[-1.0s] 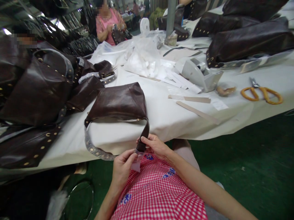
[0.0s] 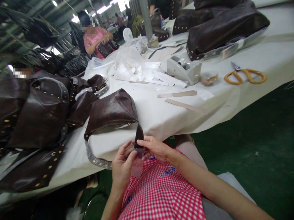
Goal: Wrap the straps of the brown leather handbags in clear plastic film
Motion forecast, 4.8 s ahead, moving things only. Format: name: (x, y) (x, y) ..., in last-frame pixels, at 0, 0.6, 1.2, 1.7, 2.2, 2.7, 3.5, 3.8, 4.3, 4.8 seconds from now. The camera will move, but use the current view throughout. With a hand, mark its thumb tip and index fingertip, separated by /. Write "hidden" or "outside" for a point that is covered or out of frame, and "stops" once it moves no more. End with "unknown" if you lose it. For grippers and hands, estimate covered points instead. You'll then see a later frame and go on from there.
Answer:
short clear plastic sleeve: (137, 163) (138, 155) (139, 156) (141, 156) (140, 156) (142, 155) (143, 156) (145, 152) (144, 151) (140, 149)
left hand: (137, 150)/(131, 141) (138, 145)/(131, 138) (142, 153)/(142, 157) (143, 149)/(144, 149) (142, 144)/(144, 145) (142, 141)/(141, 139) (144, 142)/(144, 140) (141, 140)/(143, 138) (138, 141)/(141, 141) (138, 137)/(139, 141)
right hand: (135, 141)/(134, 145) (136, 140)/(137, 144) (140, 135)/(140, 139) (140, 137)/(140, 137) (140, 139)/(141, 139) (148, 140)/(148, 137) (148, 140)/(151, 142) (147, 136)/(150, 139) (147, 136)/(150, 140) (146, 136)/(148, 139)

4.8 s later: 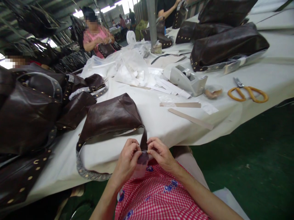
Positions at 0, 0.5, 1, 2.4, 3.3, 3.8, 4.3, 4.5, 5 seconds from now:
brown leather handbag: (113, 117) (113, 117) (109, 119) (107, 123) (105, 120) (107, 119) (112, 119) stops
short clear plastic sleeve: (142, 165) (147, 164) (159, 168) (152, 167) (138, 158) (135, 162) (142, 161) stops
left hand: (140, 151)/(141, 156) (143, 148)/(143, 154) (142, 148)/(143, 153) (145, 154)/(148, 158) (138, 149)/(141, 153) (139, 146)/(140, 150) (144, 147)/(144, 148) (145, 148)/(143, 145) (143, 147)/(143, 144)
right hand: (148, 150)/(149, 153) (150, 147)/(153, 150) (152, 147)/(156, 149) (151, 149)/(156, 152) (145, 146)/(146, 150) (145, 142)/(146, 145) (145, 146)/(147, 148) (145, 147)/(147, 150) (148, 144)/(150, 147)

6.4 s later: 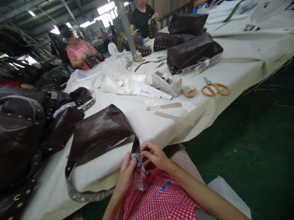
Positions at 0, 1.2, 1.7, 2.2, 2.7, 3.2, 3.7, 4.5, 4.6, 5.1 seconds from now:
brown leather handbag: (102, 132) (98, 133) (98, 136) (98, 136) (95, 136) (91, 137) (89, 140) (87, 149) (85, 150) (87, 152)
short clear plastic sleeve: (137, 170) (144, 176) (148, 175) (145, 173) (138, 168) (136, 172) (129, 171) (114, 205) (113, 211) (118, 201)
left hand: (137, 158)/(137, 156) (136, 158)/(136, 162) (139, 160)/(139, 162) (138, 159)/(139, 162) (135, 154)/(138, 153) (134, 151)/(133, 152) (134, 167)/(135, 161) (118, 193)/(125, 185) (119, 197)/(125, 190) (119, 186)/(124, 181)
right hand: (141, 152)/(143, 152) (140, 154)/(144, 155) (142, 154)/(147, 154) (143, 153)/(148, 154) (143, 149)/(143, 152) (140, 147)/(139, 151) (132, 143)/(131, 147) (115, 156)/(119, 147) (111, 159)/(117, 150) (109, 172)/(116, 156)

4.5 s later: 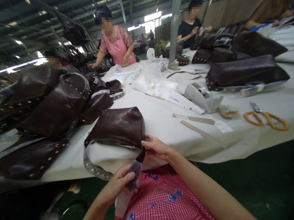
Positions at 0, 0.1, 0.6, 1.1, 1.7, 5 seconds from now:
short clear plastic sleeve: (130, 182) (128, 186) (132, 180) (134, 174) (133, 164) (154, 124)
yellow-handled scissors: (263, 117) (263, 117) (263, 117) (263, 117) (263, 117) (219, 105)
left hand: (137, 173)/(140, 171) (137, 177)/(140, 175) (138, 168)/(140, 168) (134, 158)/(136, 166) (138, 175)/(137, 170) unknown
right hand: (140, 142)/(142, 138) (137, 144)/(139, 139) (132, 153)/(137, 144) (139, 149)/(141, 149) (135, 150)/(138, 153) (207, 109)/(207, 104)

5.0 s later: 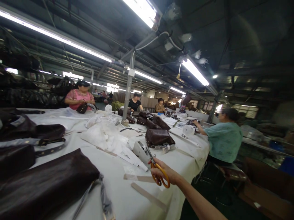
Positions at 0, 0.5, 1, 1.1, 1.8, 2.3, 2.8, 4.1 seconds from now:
brown leather handbag: hidden hidden (45, 195) (42, 201) (25, 211) (23, 218) (31, 212) (34, 215)
yellow-handled scissors: (156, 167) (149, 180) (117, 212) outside outside outside outside outside
right hand: (151, 171)/(150, 164) (144, 192)/(140, 179) (122, 212)/(106, 209) outside outside outside outside outside

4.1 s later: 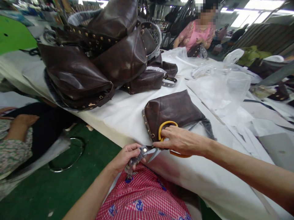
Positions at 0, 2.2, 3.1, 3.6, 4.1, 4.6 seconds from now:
long clear plastic sleeve: (136, 159) (147, 162) (140, 158) (133, 156) (141, 157) (147, 152)
left hand: (142, 150)/(143, 151) (155, 158)/(150, 161) (147, 159)/(144, 151) (140, 153)/(139, 153) (148, 151)/(142, 156) (156, 144)/(148, 147)
right hand: (167, 148)/(153, 145) outside (155, 144)/(155, 148) (149, 137)/(149, 141) (149, 133)/(149, 138) (149, 135)/(150, 139)

